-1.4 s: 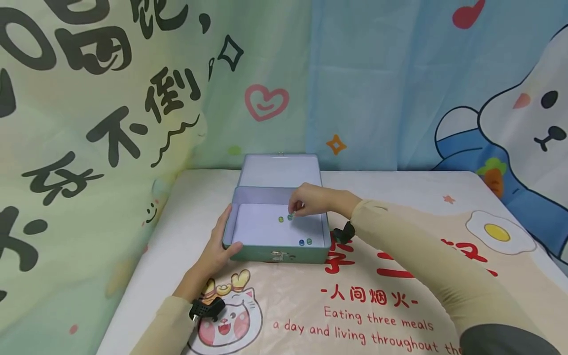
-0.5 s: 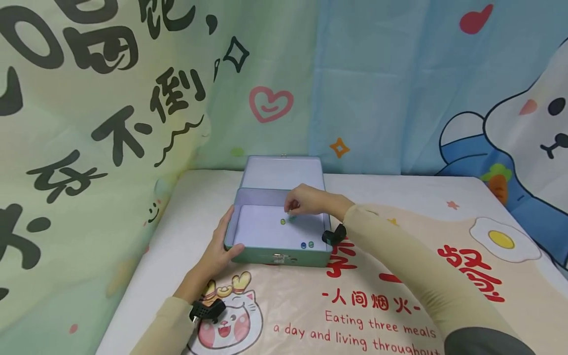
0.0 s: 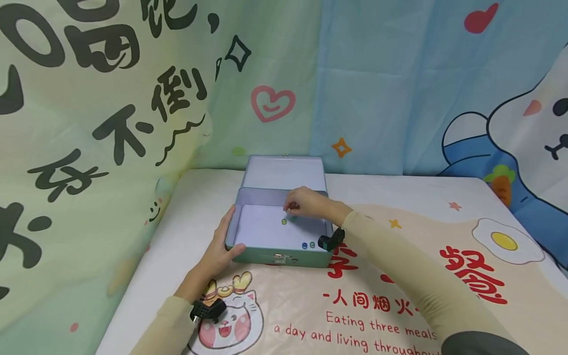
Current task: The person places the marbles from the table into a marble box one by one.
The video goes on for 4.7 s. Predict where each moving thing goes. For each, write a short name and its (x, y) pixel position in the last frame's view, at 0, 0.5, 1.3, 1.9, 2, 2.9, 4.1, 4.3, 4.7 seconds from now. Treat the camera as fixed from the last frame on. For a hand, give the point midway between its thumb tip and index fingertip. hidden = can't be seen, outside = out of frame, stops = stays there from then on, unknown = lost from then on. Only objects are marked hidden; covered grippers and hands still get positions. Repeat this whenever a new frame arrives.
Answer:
right hand: (293, 211) (295, 212) (297, 214) (293, 211) (292, 210) (295, 205) (346, 199) (353, 197) (370, 197)

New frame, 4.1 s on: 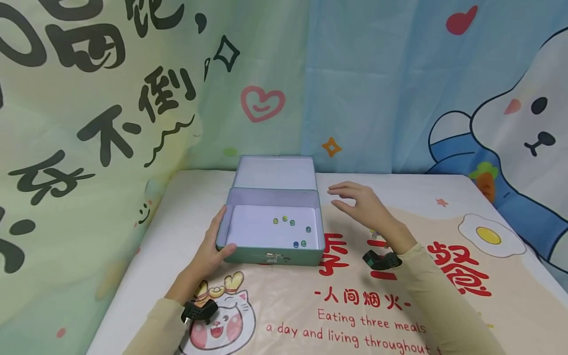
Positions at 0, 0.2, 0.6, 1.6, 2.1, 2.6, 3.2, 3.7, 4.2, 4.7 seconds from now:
right hand: (336, 197) (343, 196) (359, 195) (376, 198) (389, 207) (391, 225) (388, 238) stops

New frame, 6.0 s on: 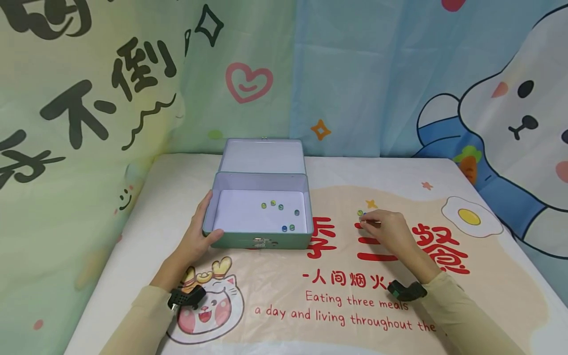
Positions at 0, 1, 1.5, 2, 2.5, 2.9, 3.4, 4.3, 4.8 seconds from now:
blue-green glass marble: (362, 220) (351, 218) (343, 220) (335, 222) (325, 219) (318, 217) (309, 217) (290, 214) (281, 209)
right hand: (364, 221) (355, 218) (347, 221) (339, 222) (330, 221) (323, 220) (315, 217) (296, 216) (288, 211)

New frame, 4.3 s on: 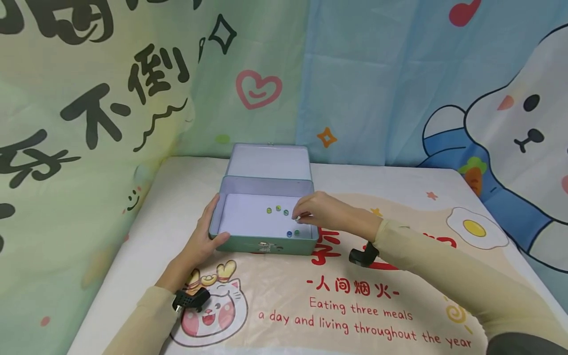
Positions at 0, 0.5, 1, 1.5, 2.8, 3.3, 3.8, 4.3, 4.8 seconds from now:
blue-green glass marble: (296, 219) (287, 213) (278, 208) (271, 202) (266, 203) stops
right hand: (302, 221) (294, 215) (286, 209) (279, 203) (273, 202) (273, 205) (274, 205) (275, 207) (272, 202)

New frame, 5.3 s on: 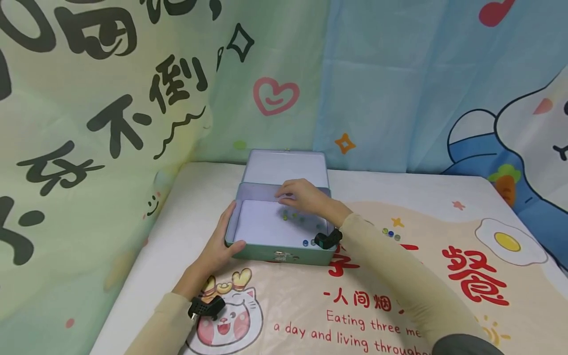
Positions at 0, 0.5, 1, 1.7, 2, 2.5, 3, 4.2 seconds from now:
right hand: (285, 199) (302, 194) (332, 195) (363, 197) (380, 196) (401, 207) (404, 228) (399, 236)

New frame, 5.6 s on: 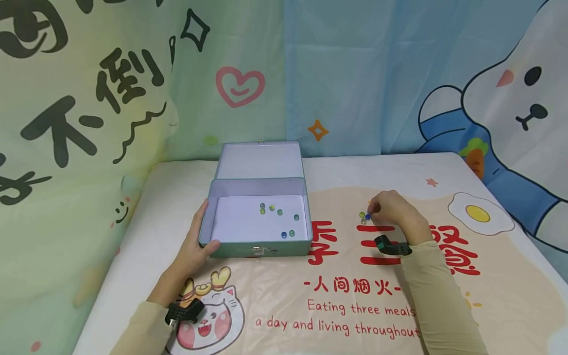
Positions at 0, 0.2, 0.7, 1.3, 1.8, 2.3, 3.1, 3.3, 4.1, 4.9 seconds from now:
clear greenish glass marble: (371, 214) (369, 213) (367, 209) (362, 206) (360, 205) (357, 202) (349, 200) (346, 200) (334, 203) (323, 206)
right hand: (374, 215) (373, 213) (371, 209) (366, 207) (364, 206) (361, 202) (354, 201) (351, 201) (339, 203) (328, 207)

